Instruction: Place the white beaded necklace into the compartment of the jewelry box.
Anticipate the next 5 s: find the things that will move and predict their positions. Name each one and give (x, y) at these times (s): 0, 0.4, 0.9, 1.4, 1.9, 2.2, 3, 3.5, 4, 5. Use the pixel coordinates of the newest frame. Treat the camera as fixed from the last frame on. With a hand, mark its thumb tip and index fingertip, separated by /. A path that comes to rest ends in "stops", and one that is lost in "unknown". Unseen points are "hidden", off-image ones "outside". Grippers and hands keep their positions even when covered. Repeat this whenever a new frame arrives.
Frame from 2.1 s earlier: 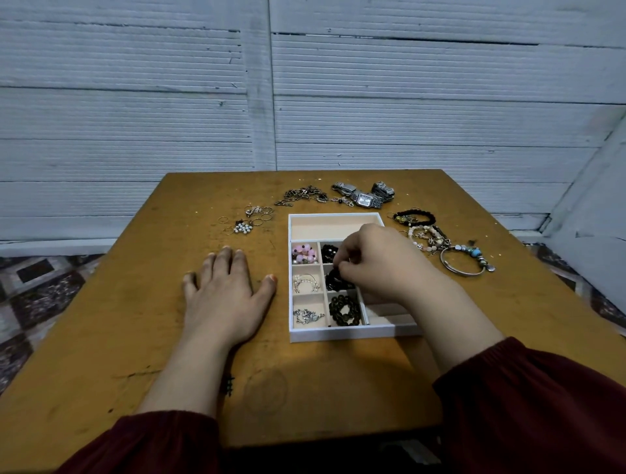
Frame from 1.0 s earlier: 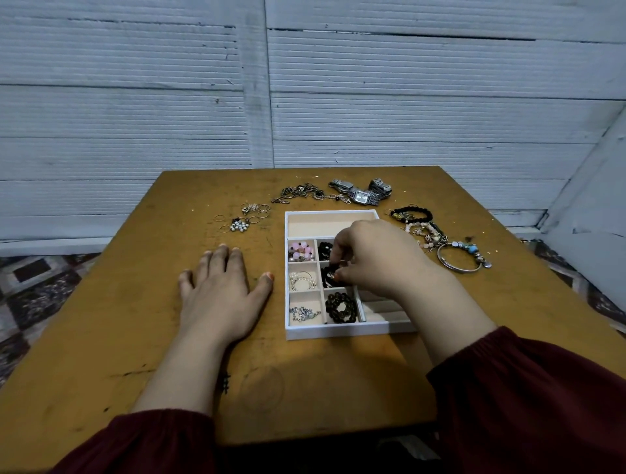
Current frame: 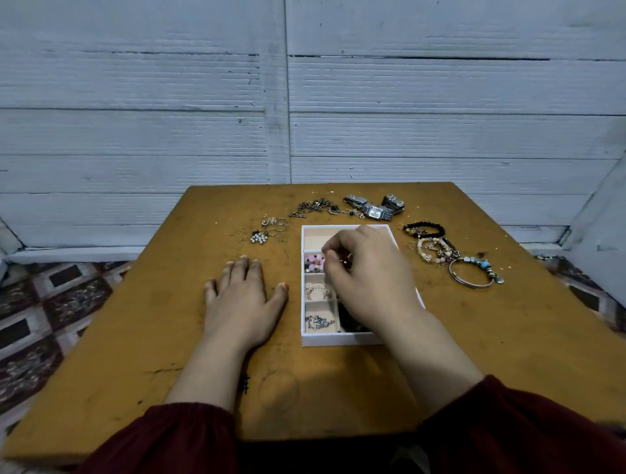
white beaded necklace with black charm: (259, 237) (259, 237) (259, 237) (259, 237) (256, 236) (257, 227) (266, 197) (269, 211) (276, 211) (266, 216)
left hand: (283, 278)/(255, 255) (263, 262)/(253, 252) (225, 225)/(229, 217) (220, 223)/(228, 218) (226, 225)/(234, 220) (232, 225)/(239, 220) (249, 230)/(244, 230) (256, 233)/(247, 232) (252, 233)/(246, 235) (250, 236)/(245, 238)
right hand: (328, 248)/(323, 250) (275, 244)/(273, 240) (262, 225)/(258, 227) (257, 228)/(263, 224) (259, 232)/(264, 232) (260, 209)/(268, 216) (267, 168)/(266, 176) (269, 175)/(268, 180) (273, 176)/(271, 180) (263, 181)/(262, 185)

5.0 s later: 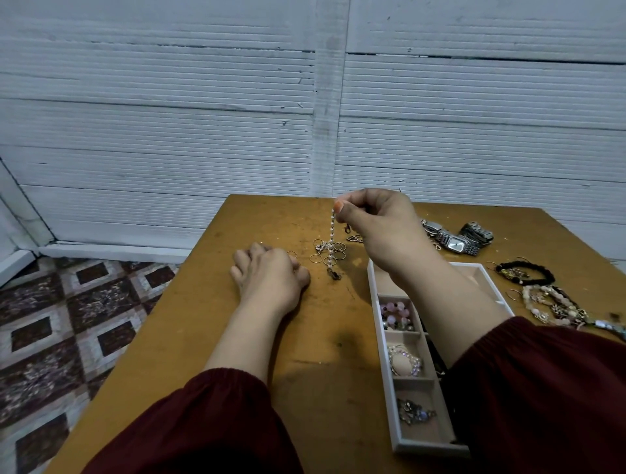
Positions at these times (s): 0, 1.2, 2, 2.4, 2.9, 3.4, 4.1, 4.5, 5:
white beaded necklace with black charm: (332, 244) (442, 246) outside outside outside outside stops
thin gold ring: hidden (344, 273) (474, 313) (489, 305) (475, 303) hidden hidden hidden (461, 307)
left hand: (304, 265)/(296, 265) (341, 273)/(340, 264) (472, 311)/(488, 300) (498, 302)/(510, 294) (496, 297)/(500, 293) (509, 306)/(508, 296) (508, 302)/(506, 300) (506, 299)/(508, 301) (496, 295)/(498, 289)
right hand: (335, 202)/(332, 207) (461, 176)/(461, 170) outside outside outside outside outside outside outside

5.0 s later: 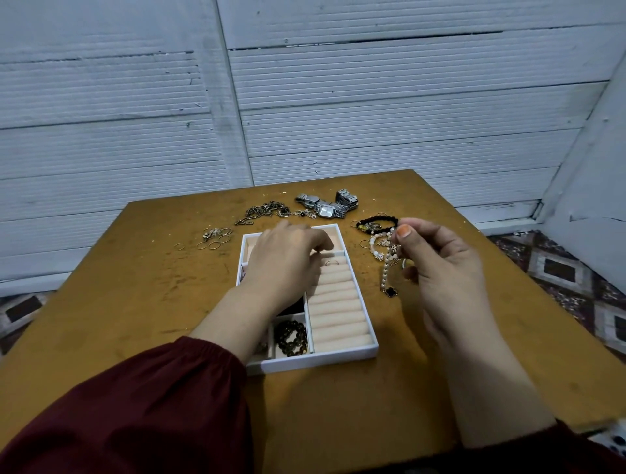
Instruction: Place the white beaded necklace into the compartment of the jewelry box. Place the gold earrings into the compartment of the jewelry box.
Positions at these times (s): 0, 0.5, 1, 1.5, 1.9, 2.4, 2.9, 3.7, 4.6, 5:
white beaded necklace with black charm: (386, 268) (377, 255) (296, 244) (242, 298) (243, 321) (246, 334) (247, 345) (252, 346) stops
left hand: (325, 245)/(332, 240) (217, 295)/(218, 278) (209, 315)/(195, 285) (210, 312)/(194, 283) (209, 315)/(193, 285) (211, 313)/(194, 284) (211, 314)/(195, 284) (212, 314)/(195, 285) (166, 247)/(170, 234) (163, 239)/(170, 232)
right hand: (398, 228)/(400, 219) (383, 210)/(384, 203) (291, 170)/(286, 161) (232, 241)/(227, 234) (229, 279)/(225, 274) (238, 299)/(231, 297) (230, 330)/(231, 331) (227, 283)/(228, 293) (215, 226)/(211, 222) (209, 226)/(202, 226)

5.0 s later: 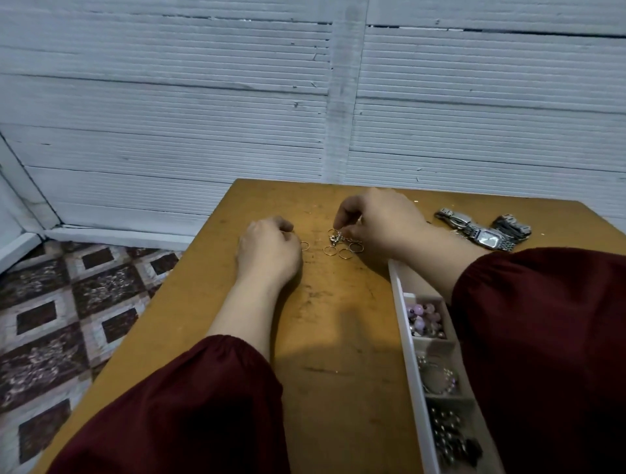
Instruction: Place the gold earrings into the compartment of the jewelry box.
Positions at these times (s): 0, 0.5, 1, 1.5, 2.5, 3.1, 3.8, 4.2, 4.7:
gold dangling earrings: (336, 238) (336, 243) (337, 240) (356, 215) (353, 217) (438, 229) outside outside (625, 304)
thin gold ring: (303, 245) (303, 245) (303, 245) (305, 245) (310, 243) (371, 254) (542, 333) stops
left hand: (287, 233)/(292, 225) (288, 226)/(279, 211) (291, 236)/(288, 215) (299, 236)/(298, 222) (310, 236)/(308, 233) (368, 251)/(359, 254) (527, 326)/(534, 334) (535, 322)/(544, 324) (546, 318)/(556, 319)
right hand: (343, 228)/(335, 227) (331, 234)/(317, 232) (337, 235)/(334, 235) (352, 196)/(352, 198) (351, 195)/(352, 198) (446, 193)/(448, 197) outside outside outside

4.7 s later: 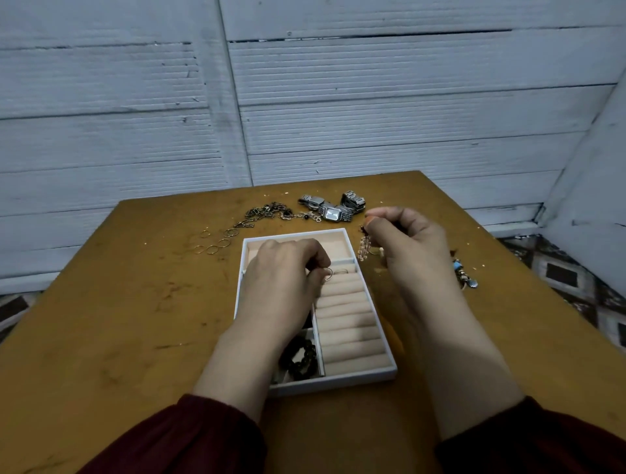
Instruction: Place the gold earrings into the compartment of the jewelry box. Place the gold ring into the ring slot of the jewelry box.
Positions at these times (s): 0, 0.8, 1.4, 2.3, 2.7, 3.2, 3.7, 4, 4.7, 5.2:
gold dangling earrings: (365, 243) (364, 248) (362, 251) (279, 285) (245, 312) (247, 324) (257, 323) stops
left hand: (330, 266)/(333, 264) (325, 267)/(332, 266) (320, 265)/(330, 266) (221, 294)/(208, 269) (223, 292)/(206, 263) (225, 292)/(208, 263) (225, 292)/(207, 262) (224, 291)/(207, 263) (221, 283)/(210, 269) (185, 234)/(191, 224)
right hand: (365, 219)/(364, 214) (365, 225)/(362, 220) (363, 228)/(360, 224) (276, 264)/(274, 262) (240, 290)/(237, 289) (239, 303)/(238, 309) (257, 286)/(258, 287) (265, 278)/(259, 276) (220, 258)/(214, 260) (215, 229)/(213, 218)

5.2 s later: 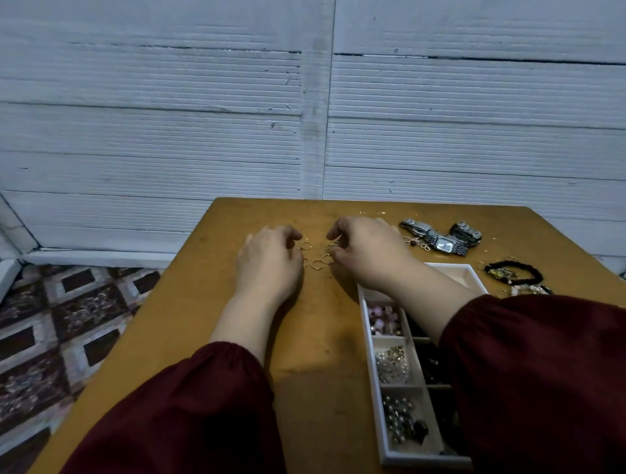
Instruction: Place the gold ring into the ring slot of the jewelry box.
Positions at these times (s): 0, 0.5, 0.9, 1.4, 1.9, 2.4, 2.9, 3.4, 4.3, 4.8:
thin gold ring: (328, 259) (320, 261) (315, 263) (318, 263) (329, 257) (414, 260) (551, 306) (512, 318) (504, 332) (502, 332)
thin gold ring: (317, 265) (317, 265) (317, 265) (307, 261) (307, 261) (340, 264) (428, 301) (448, 296) (446, 298) (450, 303)
left hand: (297, 245)/(301, 234) (289, 241)/(296, 238) (295, 245)/(302, 241) (306, 253)/(306, 248) (308, 255)/(309, 249) (343, 267)/(337, 263) (432, 308)/(433, 307) (456, 301)/(456, 299) stops
right hand: (331, 244)/(326, 232) (307, 262)/(309, 247) (312, 252)/(314, 247) (319, 256)/(316, 254) (334, 250)/(331, 250) (409, 253)/(413, 254) (539, 298)/(550, 297) (504, 306)/(510, 302) (524, 320)/(495, 317) (518, 319)/(491, 316)

